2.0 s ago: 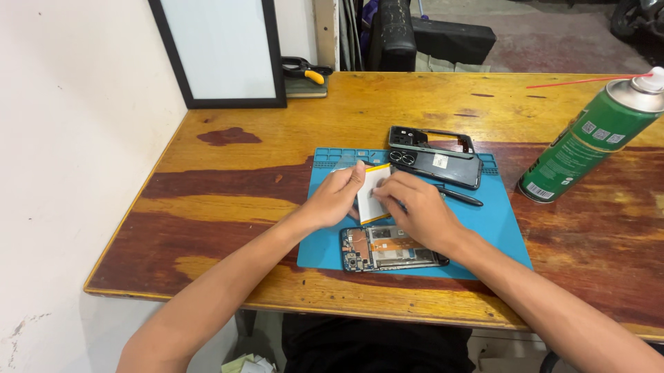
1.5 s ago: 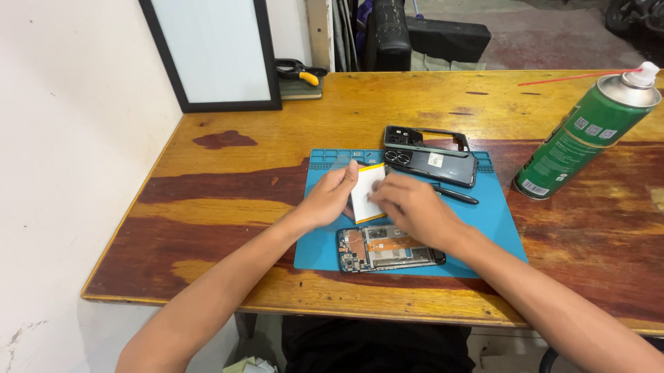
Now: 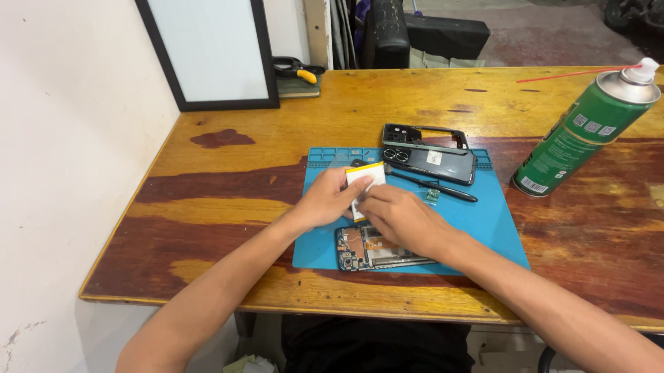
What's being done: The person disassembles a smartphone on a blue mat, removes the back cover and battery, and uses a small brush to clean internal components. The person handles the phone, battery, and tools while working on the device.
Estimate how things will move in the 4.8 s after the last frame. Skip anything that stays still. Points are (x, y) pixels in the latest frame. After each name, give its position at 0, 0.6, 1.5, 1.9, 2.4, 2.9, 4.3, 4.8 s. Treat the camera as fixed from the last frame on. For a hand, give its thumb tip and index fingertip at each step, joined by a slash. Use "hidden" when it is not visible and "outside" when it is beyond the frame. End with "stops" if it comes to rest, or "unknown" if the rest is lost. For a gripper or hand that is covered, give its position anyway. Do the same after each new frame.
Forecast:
white phone battery with yellow edges: (366, 191) (366, 191) (364, 191) (365, 190) (365, 191) (366, 190) (360, 187) (359, 217)
left hand: (370, 181)/(367, 191) (369, 178)/(369, 188) (368, 178)/(368, 189) (370, 178)/(370, 190) (368, 177)/(368, 189) (369, 177)/(368, 189) (370, 189)/(369, 178) (371, 231)/(378, 204)
right hand: (370, 219)/(363, 211) (370, 223)/(365, 218) (374, 227)/(369, 219) (378, 237)/(368, 217) (379, 228)/(364, 212) (373, 242)/(363, 220) (406, 171)/(404, 165) (387, 196)/(384, 190)

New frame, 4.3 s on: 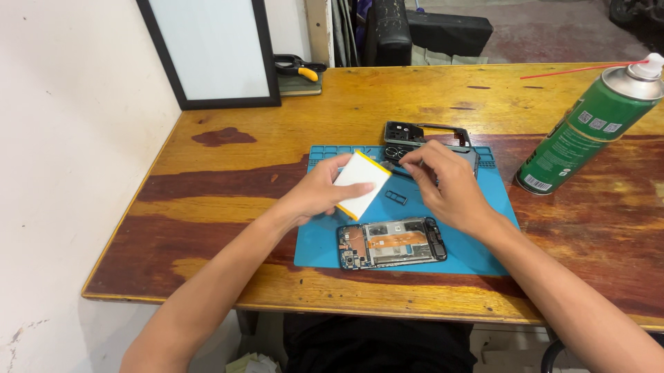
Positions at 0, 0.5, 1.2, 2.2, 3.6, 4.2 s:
white phone battery with yellow edges: (361, 184) (361, 215) stops
left hand: (372, 187)/(370, 176) (373, 229)/(380, 202) (373, 228)/(382, 199) (373, 232)/(361, 208) stops
right hand: (408, 168)/(406, 162) (388, 193)/(385, 187) (395, 196)/(394, 190) (374, 207)/(372, 199) stops

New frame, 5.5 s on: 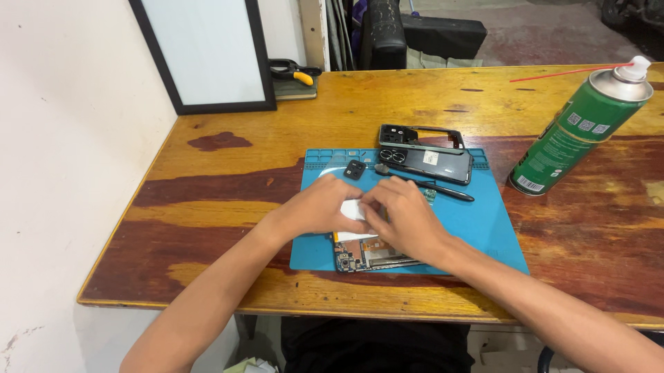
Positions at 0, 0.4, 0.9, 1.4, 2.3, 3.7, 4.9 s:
white phone battery with yellow edges: (358, 220) (358, 219) (360, 218) (359, 218) (349, 172) (331, 205) (328, 196)
small black brush: (426, 185) (426, 185) (426, 185) (426, 185) (424, 185) (440, 214) (444, 228)
left hand: (368, 229)/(359, 212) (370, 233)/(360, 212) (373, 233)/(363, 211) (370, 233)/(359, 211) (344, 164)/(346, 163) (368, 234)/(365, 220) (373, 226)/(371, 216)
right hand: (365, 209)/(368, 207) (368, 205)/(372, 205) (373, 205)/(374, 202) (369, 204)/(371, 203) (429, 177)/(426, 164) (436, 214)/(453, 213) (436, 228)/(466, 227)

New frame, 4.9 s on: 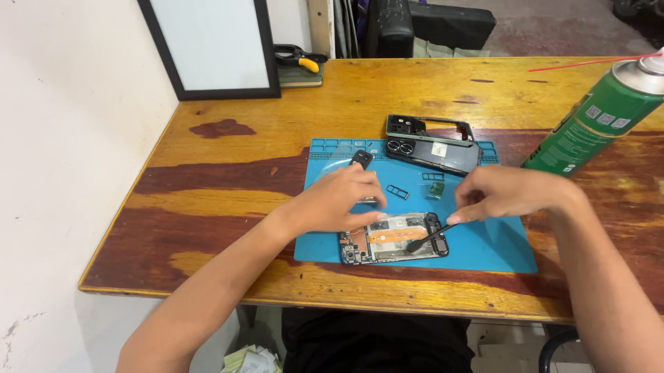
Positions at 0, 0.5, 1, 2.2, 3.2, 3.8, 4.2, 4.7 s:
small black brush: (453, 225) (421, 191) (433, 230) (452, 230) (440, 225) (440, 229) (461, 223) (456, 230)
left hand: (381, 221)/(379, 211) (369, 208)/(375, 195) (402, 202)/(378, 199) (381, 239)/(379, 239) (379, 228)/(378, 230) (383, 227)/(378, 229) (384, 225)/(376, 227) (384, 266)/(392, 240)
right hand: (446, 225)/(475, 224) (423, 197)/(433, 198) (430, 239)/(454, 233) (456, 232)/(477, 228) (435, 232)/(468, 229) (443, 233)/(478, 229) (464, 229)/(499, 223) (459, 238)/(488, 233)

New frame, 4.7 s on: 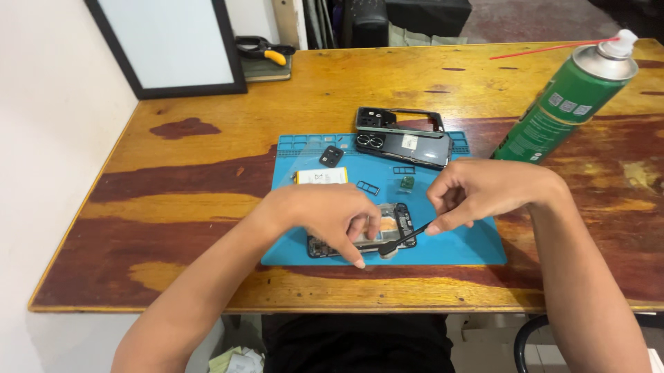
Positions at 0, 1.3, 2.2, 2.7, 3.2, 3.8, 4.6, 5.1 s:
opened phone chassis with exposed internals: (361, 230) (349, 239) (371, 197) (371, 201) (370, 194) (372, 195) (358, 208) (340, 189)
small black brush: (427, 226) (349, 229) (381, 169) (404, 186) (395, 167) (418, 141) (413, 141) (429, 159)
left hand: (357, 267)/(365, 239) (316, 166)/(312, 168) (324, 167)/(340, 184) (342, 187)/(351, 176) (344, 183)/(352, 168) (345, 185)/(353, 174) (344, 172)/(359, 171) (330, 145)/(347, 139)
right hand: (430, 234)/(459, 228) (349, 281)/(350, 214) (360, 207)/(396, 174) (393, 191)/(416, 204) (383, 172)/(396, 171) (413, 146)/(429, 140) (408, 145)/(402, 121) (408, 146)/(404, 131)

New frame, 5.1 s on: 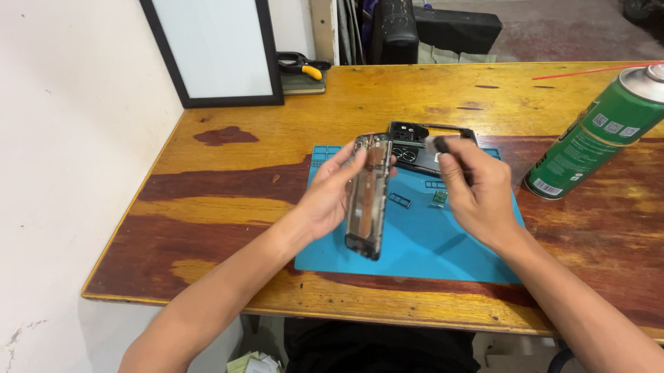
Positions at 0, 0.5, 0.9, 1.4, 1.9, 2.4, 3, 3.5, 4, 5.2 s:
opened phone chassis with exposed internals: (369, 196) (368, 203) (370, 223) (377, 229) (379, 232) (373, 223) (376, 227) (372, 220) stops
small black brush: (462, 170) (449, 184) (443, 196) (449, 202) (456, 197) (446, 197) (448, 189) (451, 197) (450, 201) (436, 206)
left hand: (362, 152)/(378, 147) (366, 157)/(380, 149) (357, 158)/(403, 161) (369, 182)/(408, 168) (372, 194)/(406, 174) (361, 171)/(408, 166) (373, 179)/(414, 175) (360, 162)/(403, 169) (361, 167)/(405, 169) (363, 172)/(411, 163)
right hand: (440, 156)/(437, 141) (421, 167)/(419, 160) (400, 193)/(406, 171) (398, 200)/(404, 180) (396, 203)/(404, 192) (402, 195)/(402, 174) (406, 189)/(408, 181) (395, 203)/(401, 184) (393, 201)/(400, 179) (391, 204)/(388, 186)

